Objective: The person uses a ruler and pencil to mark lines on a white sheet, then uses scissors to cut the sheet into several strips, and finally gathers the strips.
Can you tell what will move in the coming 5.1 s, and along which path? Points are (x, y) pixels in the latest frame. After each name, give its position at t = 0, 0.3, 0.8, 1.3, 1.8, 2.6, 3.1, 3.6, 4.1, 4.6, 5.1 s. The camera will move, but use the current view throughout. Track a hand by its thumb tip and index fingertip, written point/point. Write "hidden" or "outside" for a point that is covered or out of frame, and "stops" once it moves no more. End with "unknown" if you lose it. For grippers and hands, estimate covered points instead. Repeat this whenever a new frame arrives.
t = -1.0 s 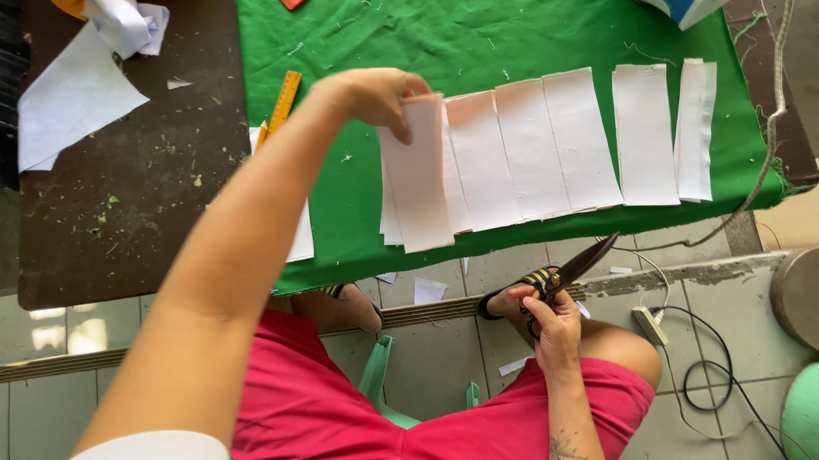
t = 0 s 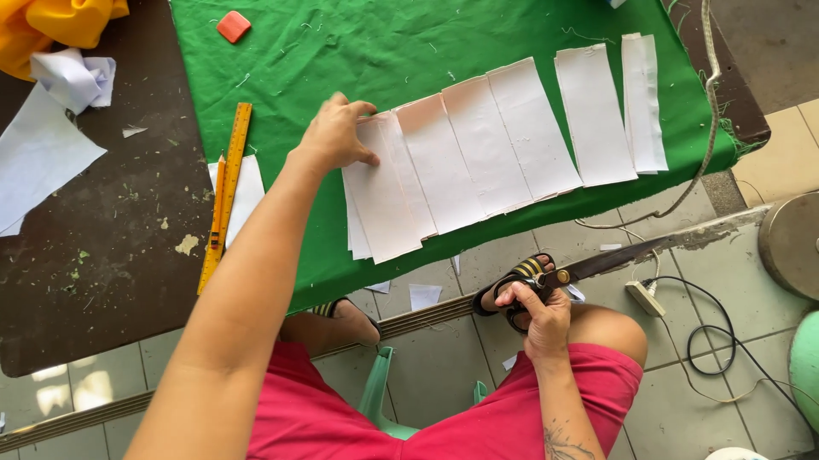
black-handled tailor scissors: (561, 277) (560, 275) (565, 275) (569, 271) (584, 271) (592, 276) (606, 275) (593, 290) (568, 292) (427, 384) (415, 350)
stack of white strips: (385, 188) (383, 189) (388, 208) (440, 169) (489, 155) (519, 135) (535, 137) (568, 141) (565, 132) (428, 289) (459, 366)
left hand: (376, 164)/(373, 114) (373, 171)/(358, 125) (361, 182)/(375, 158) (418, 147)/(406, 110) (459, 127)/(466, 92) (499, 103)/(513, 84) (515, 106)/(521, 82) (567, 106)/(562, 65) (551, 95)/(556, 78) (398, 322)/(379, 298) (303, 443)/(328, 376)
right hand: (515, 282)/(519, 298) (515, 281)/(519, 296) (518, 282)/(519, 298) (521, 282)/(515, 295) (532, 282)/(525, 294) (541, 280)/(534, 290) (552, 279)/(544, 291) (547, 283)/(539, 308) (537, 307)/(536, 302) (459, 323)/(431, 289) (450, 375)/(439, 360)

